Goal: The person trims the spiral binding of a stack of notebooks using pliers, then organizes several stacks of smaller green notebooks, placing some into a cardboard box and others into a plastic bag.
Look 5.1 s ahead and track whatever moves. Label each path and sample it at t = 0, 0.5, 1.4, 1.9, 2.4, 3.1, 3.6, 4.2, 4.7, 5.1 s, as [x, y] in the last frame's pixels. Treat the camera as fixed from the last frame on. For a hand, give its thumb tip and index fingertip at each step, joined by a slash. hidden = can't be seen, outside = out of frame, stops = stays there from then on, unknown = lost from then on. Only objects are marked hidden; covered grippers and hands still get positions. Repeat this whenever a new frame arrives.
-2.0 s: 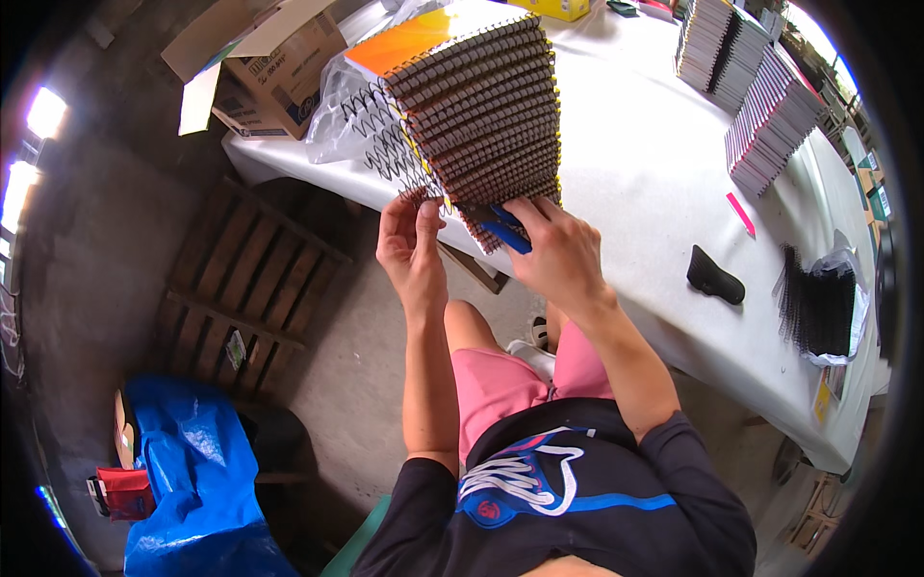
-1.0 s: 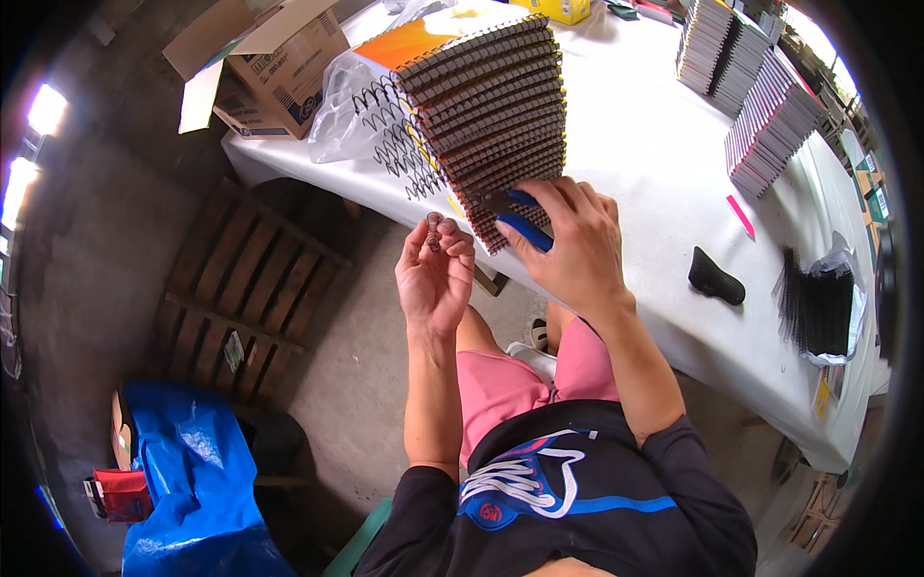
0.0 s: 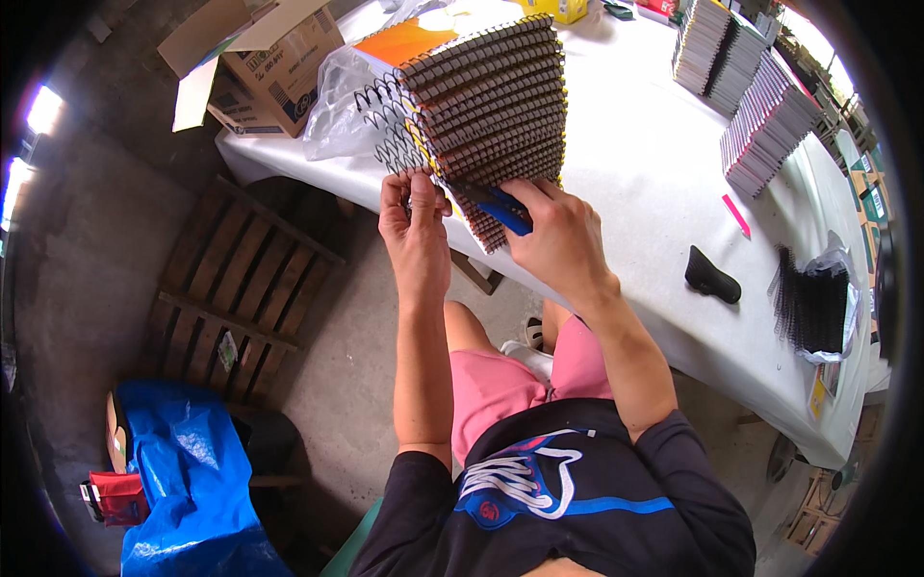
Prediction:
blue-handled pliers: [498, 206] [492, 200] [488, 191] [490, 189] [487, 180] [501, 182] [485, 177] [579, 291] [570, 291] [578, 282]
left hand: [415, 175]/[423, 173] [417, 189]/[425, 175] [410, 179]/[419, 164] [419, 183]/[428, 171] [378, 174]/[395, 151] [400, 170]/[408, 152] [408, 175]/[412, 155] [318, 66]/[315, 70] [408, 99]/[403, 97] [303, 101]/[331, 72]
right hand: [505, 217]/[506, 190] [500, 214]/[503, 172] [492, 206]/[501, 167] [487, 206]/[508, 181] [494, 197]/[504, 147] [499, 195]/[516, 160] [494, 191]/[494, 157] [582, 298]/[582, 266] [581, 295]/[583, 265] [577, 290]/[580, 254]

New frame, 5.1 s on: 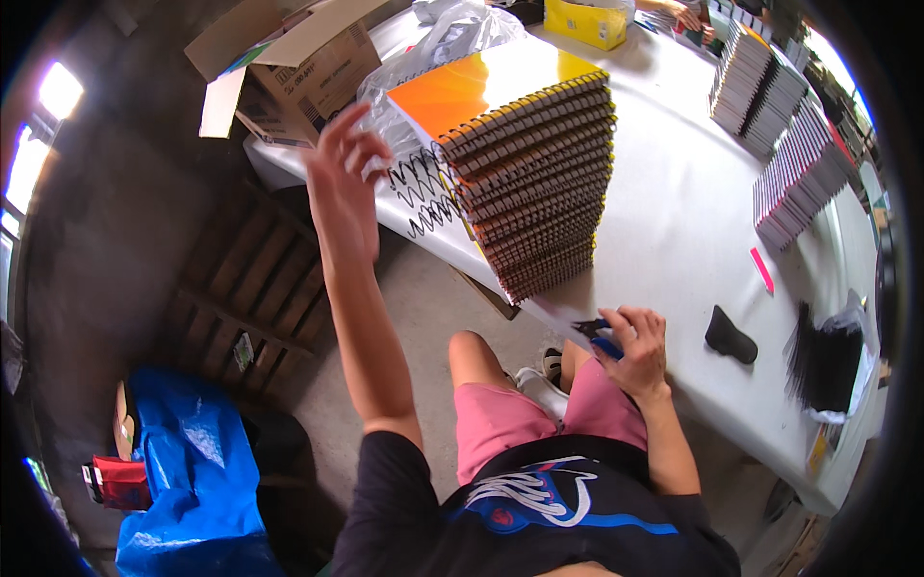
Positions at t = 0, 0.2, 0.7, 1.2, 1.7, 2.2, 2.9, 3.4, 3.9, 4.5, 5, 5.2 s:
blue-handled pliers: [599, 336] [601, 324] [555, 283] [518, 243] [524, 245] [511, 222] [525, 218] [606, 285] [592, 340] [564, 230] [526, 222] [534, 218]
bunch of black spiral offcuts: hidden hidden hidden [430, 199] [414, 222] [411, 228] [416, 228] [363, 204] [400, 120] hidden hidden hidden
left hand: [329, 150]/[360, 111] [448, 222]/[412, 184] [412, 193]/[427, 184] [414, 203]/[427, 182] [429, 202]/[422, 179] [421, 197]/[419, 180] [436, 207]/[429, 184] [342, 207]/[349, 192] [391, 104]/[382, 97] [414, 186]/[396, 147] [417, 193]/[401, 157] [425, 190]/[411, 157]
right hand: [597, 343]/[604, 310] [592, 334]/[604, 297] [550, 294]/[564, 247] [511, 256]/[531, 210] [519, 259]/[539, 216] [507, 236]/[533, 204] [522, 236]/[540, 194] [587, 292]/[598, 263] [591, 349]/[594, 319] [548, 252]/[572, 187] [519, 241]/[538, 186] [529, 236]/[542, 194]

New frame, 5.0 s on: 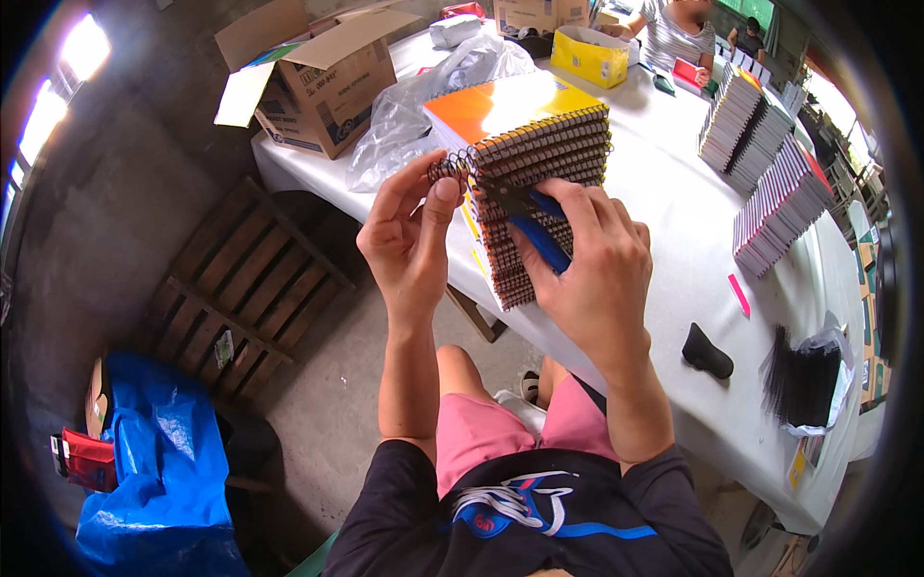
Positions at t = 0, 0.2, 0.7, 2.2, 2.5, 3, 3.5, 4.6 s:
blue-handled pliers: [531, 219] [537, 219] [542, 200] [555, 197] [542, 190] [535, 190] [536, 189] [579, 325]
bunch of black spiral offcuts: [448, 169] [450, 169] [449, 169] [436, 196] [443, 180] [448, 180] [462, 182] [524, 352]
left hand: [444, 181]/[432, 151] [451, 180]/[440, 153] [438, 179]/[441, 154] [403, 198]/[411, 164] [418, 180]/[418, 144] [425, 186]/[431, 148] [442, 185]/[451, 155] [510, 314]/[529, 312]
right hand: [523, 237]/[544, 189] [531, 235]/[546, 198] [541, 224]/[559, 168] [549, 219]/[571, 162] [535, 206]/[557, 159] [524, 209]/[551, 160] [532, 209]/[555, 174] [587, 344]/[560, 298]

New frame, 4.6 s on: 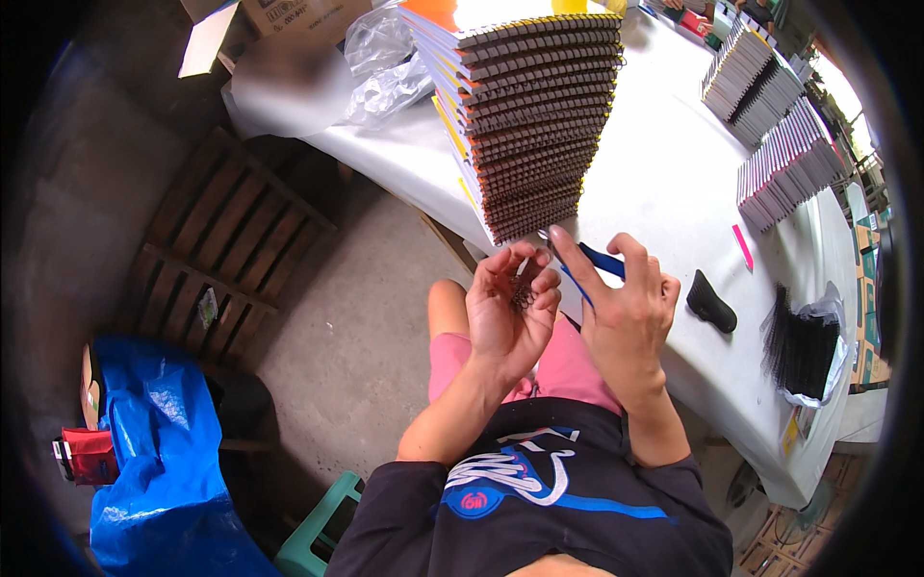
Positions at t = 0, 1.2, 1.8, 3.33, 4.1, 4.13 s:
blue-handled pliers: [580, 264] [616, 292] [586, 130] [527, 122] [533, 114] [539, 114]
left hand: [503, 249]/[525, 248] [377, 29]/outside [414, 14]/[478, 15] [405, 19]/[469, 19] stops
right hand: [588, 285]/[560, 233] [610, 298]/[625, 270] [561, 152]/[570, 87] [505, 137]/[509, 78] [518, 120]/[518, 70] [520, 118]/[519, 72]

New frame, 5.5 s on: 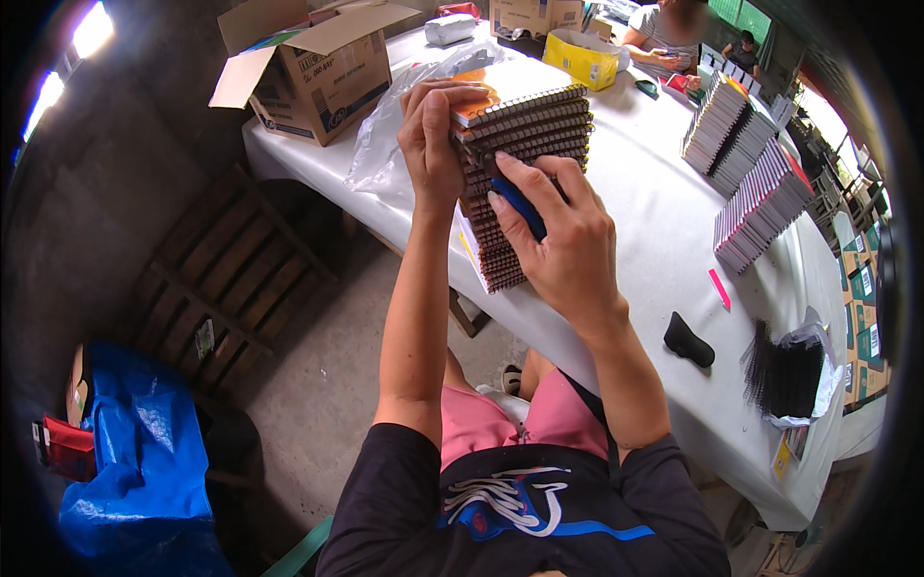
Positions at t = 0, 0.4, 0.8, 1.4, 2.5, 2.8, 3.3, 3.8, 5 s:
blue-handled pliers: [513, 198] [508, 193] [512, 208] [520, 211] [498, 226] [499, 246] [504, 236] [514, 243] [506, 244]
left hand: [434, 94]/[477, 95] [437, 96]/[481, 97] [431, 95]/[478, 95] [432, 95]/[477, 94] [412, 94]/[467, 78] [415, 98]/[465, 87] [407, 92]/[461, 87] [403, 92]/[457, 84] [411, 92]/[458, 91]
right hand: [500, 199]/[504, 163] [509, 202]/[509, 183] [502, 213]/[515, 175] [510, 212]/[521, 183] [488, 229]/[507, 192] [498, 230]/[492, 224] [489, 236]/[503, 212] [498, 248]/[517, 212] [494, 244]/[510, 209]

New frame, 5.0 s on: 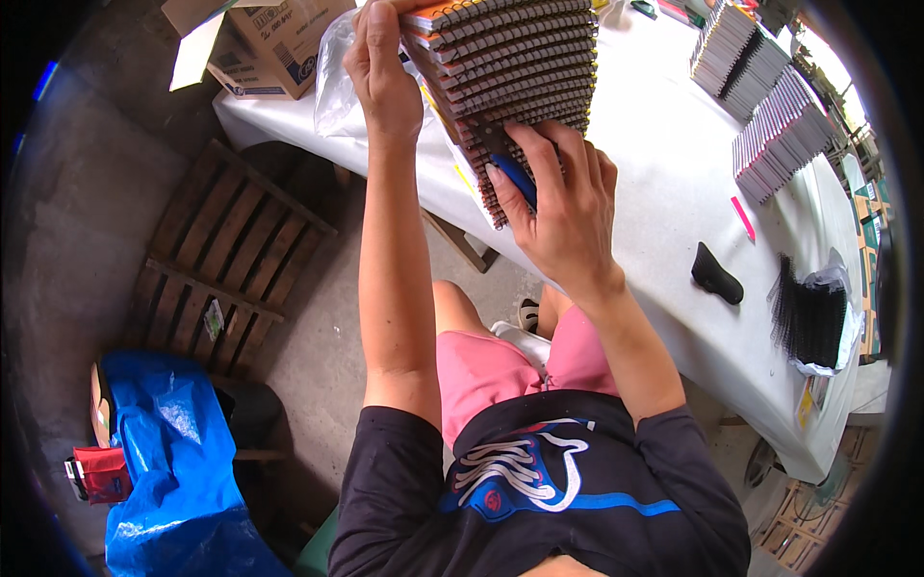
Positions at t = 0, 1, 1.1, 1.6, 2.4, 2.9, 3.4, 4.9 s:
blue-handled pliers: [510, 172] [511, 193] [517, 166] [498, 178] [504, 191] [518, 199] [506, 213] [515, 213]
left hand: [367, 9]/[428, 1] [370, 10]/[430, 1] [370, 8]/outside [362, 10]/outside [357, 10]/outside [352, 9]/outside [355, 12]/outside [347, 12]/outside
right hand: [495, 173]/[511, 130] [509, 155]/[491, 155] [507, 167]/[508, 145] [486, 186]/[497, 154] [492, 194]/[500, 166] [504, 203]/[516, 167] [500, 187]/[493, 182] [503, 216]/[514, 180]

